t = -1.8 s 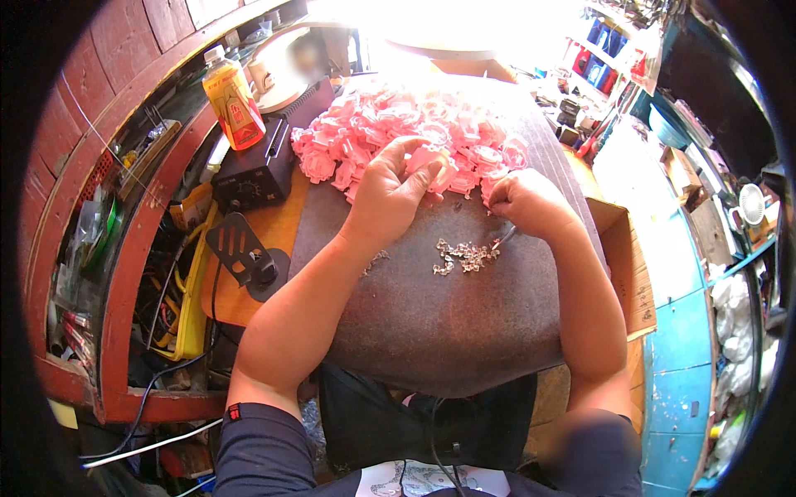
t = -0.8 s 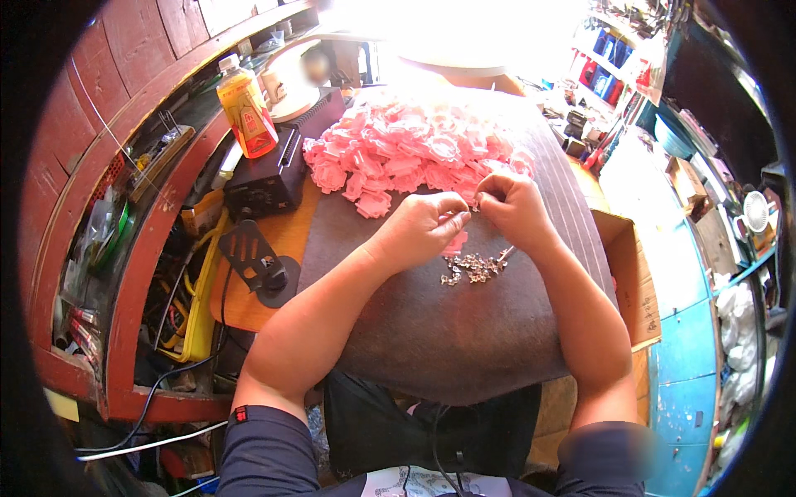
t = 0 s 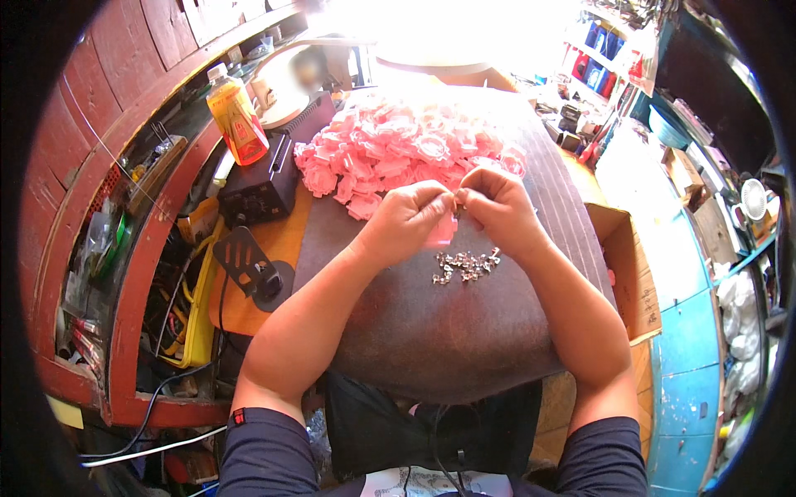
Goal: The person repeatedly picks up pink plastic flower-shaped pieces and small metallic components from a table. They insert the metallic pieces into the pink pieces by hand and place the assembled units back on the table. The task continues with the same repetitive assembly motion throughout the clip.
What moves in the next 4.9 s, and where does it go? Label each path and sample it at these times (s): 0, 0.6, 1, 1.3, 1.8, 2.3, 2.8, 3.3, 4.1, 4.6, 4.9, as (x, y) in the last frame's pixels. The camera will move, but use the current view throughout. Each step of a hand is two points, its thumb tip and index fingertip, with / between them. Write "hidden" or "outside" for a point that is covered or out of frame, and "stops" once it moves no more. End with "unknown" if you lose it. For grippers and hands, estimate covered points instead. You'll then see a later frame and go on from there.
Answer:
pink plastic flower-shaped piece: (440, 229) (442, 205) (442, 205) (444, 208) (446, 207) (445, 208) (445, 204) (443, 201) (423, 190) stops
left hand: (447, 201)/(451, 204) (442, 200)/(443, 178) (443, 199)/(443, 179) (442, 199)/(443, 181) (445, 198)/(447, 185) (446, 204)/(448, 185) (443, 199)/(446, 181) (440, 194)/(444, 176) (420, 189)/(420, 166) (421, 181)/(413, 158) (426, 180)/(418, 157)
right hand: (458, 195)/(457, 199) (456, 206)/(460, 209) (455, 206)/(462, 208) (457, 206)/(465, 206) (457, 206)/(468, 205) (455, 213)/(468, 210) (464, 208)/(466, 206) (463, 204)/(461, 203) (465, 215)/(461, 212) (463, 243)/(458, 236) (452, 251)/(448, 241)

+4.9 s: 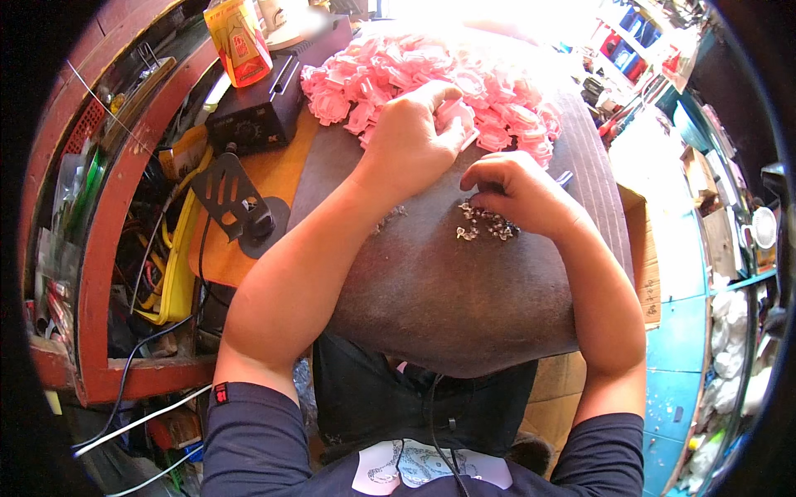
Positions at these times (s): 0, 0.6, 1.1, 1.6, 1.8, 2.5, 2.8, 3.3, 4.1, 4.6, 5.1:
pink plastic flower-shaped piece: (456, 122) (456, 122) (457, 123) (470, 173) (467, 180) (475, 159) (476, 159) (478, 161) (471, 147) (472, 144) (480, 144)
small metal clip: hidden (479, 184) (480, 183) (489, 163) (487, 157) (490, 155) hidden hidden hidden hidden hidden
left hand: (461, 118)/(453, 92) (463, 116)/(454, 96) (461, 119)/(455, 92) (474, 164)/(482, 155) (475, 162)/(479, 154) (475, 147)/(479, 131) (482, 150)/(482, 133) (481, 152)/(482, 134) (466, 155)/(473, 126) (466, 152)/(474, 121) (488, 150)/(491, 117)
right hand: (477, 203)/(474, 192) (495, 172)/(485, 160) (489, 188)/(486, 180) (494, 160)/(492, 166) (489, 154)/(487, 159) (490, 163)/(488, 169) (489, 165)/(488, 164) (489, 161)/(496, 163) (490, 147)/(483, 146) (486, 153)/(481, 151) (495, 151)/(487, 145)

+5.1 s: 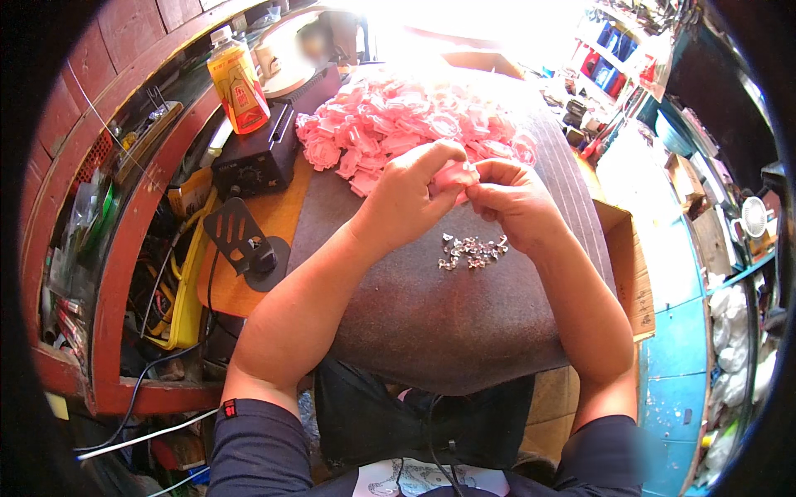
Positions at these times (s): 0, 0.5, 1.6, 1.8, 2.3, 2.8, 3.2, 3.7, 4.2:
pink plastic flower-shaped piece: (454, 181) (441, 189) (448, 200) (451, 202) (449, 185) (451, 192) (451, 187) (448, 177) (455, 187)
left hand: (462, 187)/(462, 157) (443, 167)/(444, 163) (457, 181)/(458, 170) (459, 182)/(461, 169) (442, 172)/(452, 155) (454, 178)/(457, 164) (450, 173)/(455, 162) (436, 163)/(443, 152) (449, 177)/(454, 156)
right hand: (468, 186)/(462, 182) (467, 192)/(472, 187) (470, 167)/(470, 179) (472, 169)/(474, 179) (464, 194)/(465, 193) (460, 197)/(463, 197) (461, 196)/(465, 196) (459, 208)/(462, 202) (461, 196)/(462, 193)

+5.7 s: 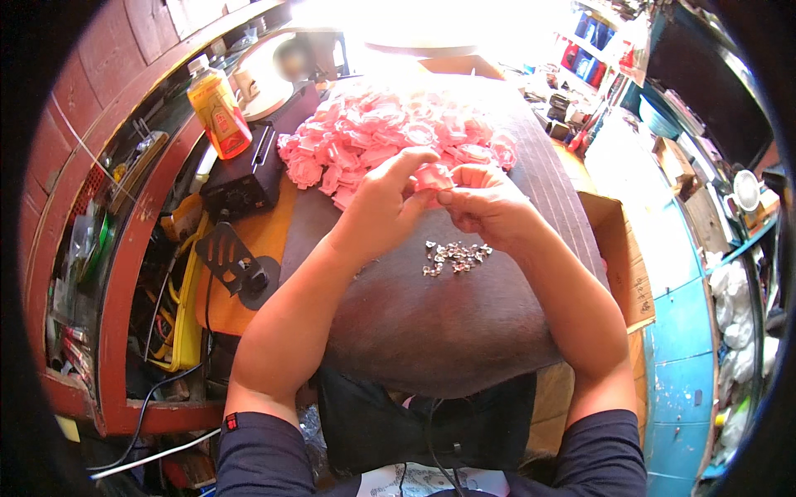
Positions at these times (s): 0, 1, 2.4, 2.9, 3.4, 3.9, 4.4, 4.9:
left hand: (424, 194)/(430, 160) (425, 186)/(420, 162) (417, 171)/(420, 157) (416, 175)/(419, 164) (423, 183)/(424, 164) (421, 185)/(424, 163) (416, 179)/(418, 162) (403, 170)/(405, 153)
right hand: (439, 189)/(445, 196) (474, 176)/(497, 158) (466, 201)/(467, 198) (474, 194)/(472, 195) (459, 179)/(458, 183) (450, 188)/(452, 191) (455, 183)/(455, 185) (456, 182)/(454, 181)

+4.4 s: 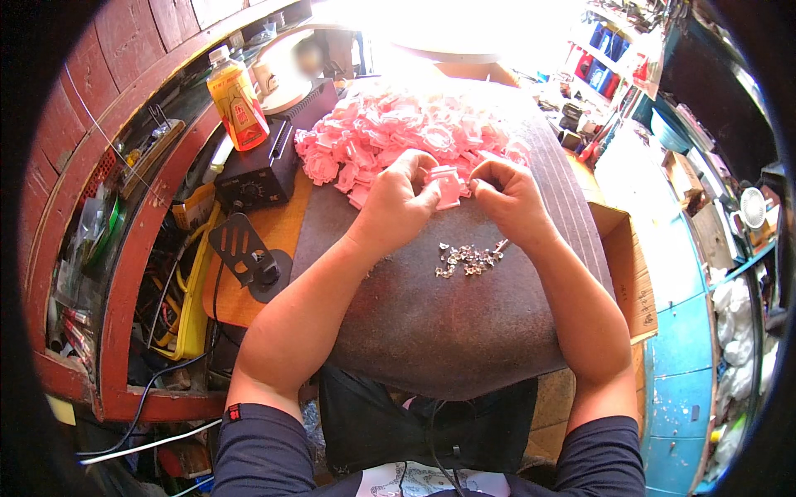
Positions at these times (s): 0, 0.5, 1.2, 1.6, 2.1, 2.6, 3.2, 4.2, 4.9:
pink plastic flower-shaped piece: (443, 186) (429, 177) (442, 198) (445, 202) (445, 203) (446, 203) (440, 192) (441, 192) (443, 185)
small metal clip: (473, 185) (473, 183) (455, 199) hidden hidden hidden hidden hidden hidden
left hand: (433, 181)/(435, 164) (420, 171)/(423, 155) (444, 183)/(440, 178) (448, 185)/(444, 182) (451, 184)/(445, 183) (451, 185)/(447, 182) (442, 197)/(439, 171) (444, 197)/(444, 174) (450, 186)/(448, 163)
right hand: (471, 187)/(470, 189) (473, 186)/(470, 185) (459, 202)/(466, 202) (457, 202)/(464, 201) (456, 201)/(464, 199) (459, 204)/(469, 199) (452, 190)/(447, 197) (449, 199)/(449, 196) (453, 194)/(455, 186)

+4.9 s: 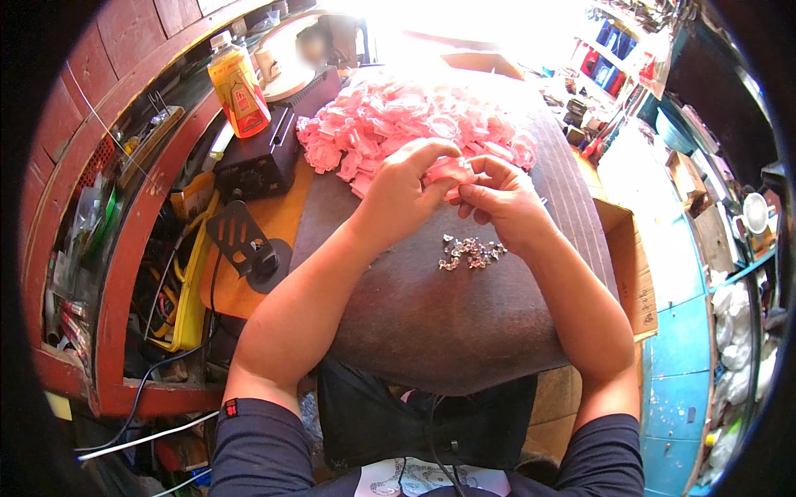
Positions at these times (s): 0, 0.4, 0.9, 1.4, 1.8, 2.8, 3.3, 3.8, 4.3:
pink plastic flower-shaped piece: (449, 175) (413, 133) (411, 146) (440, 202) (437, 203) (437, 183) (445, 185) stops
small metal spring: hidden hidden hidden (460, 176) (456, 178) (470, 167) (454, 192) hidden hidden
left hand: (455, 177)/(454, 153) (413, 141)/(407, 113) (415, 142)/(413, 123) (456, 186)/(459, 183) (450, 185)/(450, 175) (432, 170)/(439, 154) (441, 173)/(444, 157) (448, 176)/(450, 162) (447, 173)/(451, 161)
right hand: (458, 185)/(460, 176) (432, 217)/(432, 207) (417, 241)/(419, 231) (462, 179)/(461, 177) (459, 181)/(458, 183) (469, 173)/(468, 176) (455, 194)/(457, 193) (453, 198)/(454, 194) (455, 188)/(468, 181)

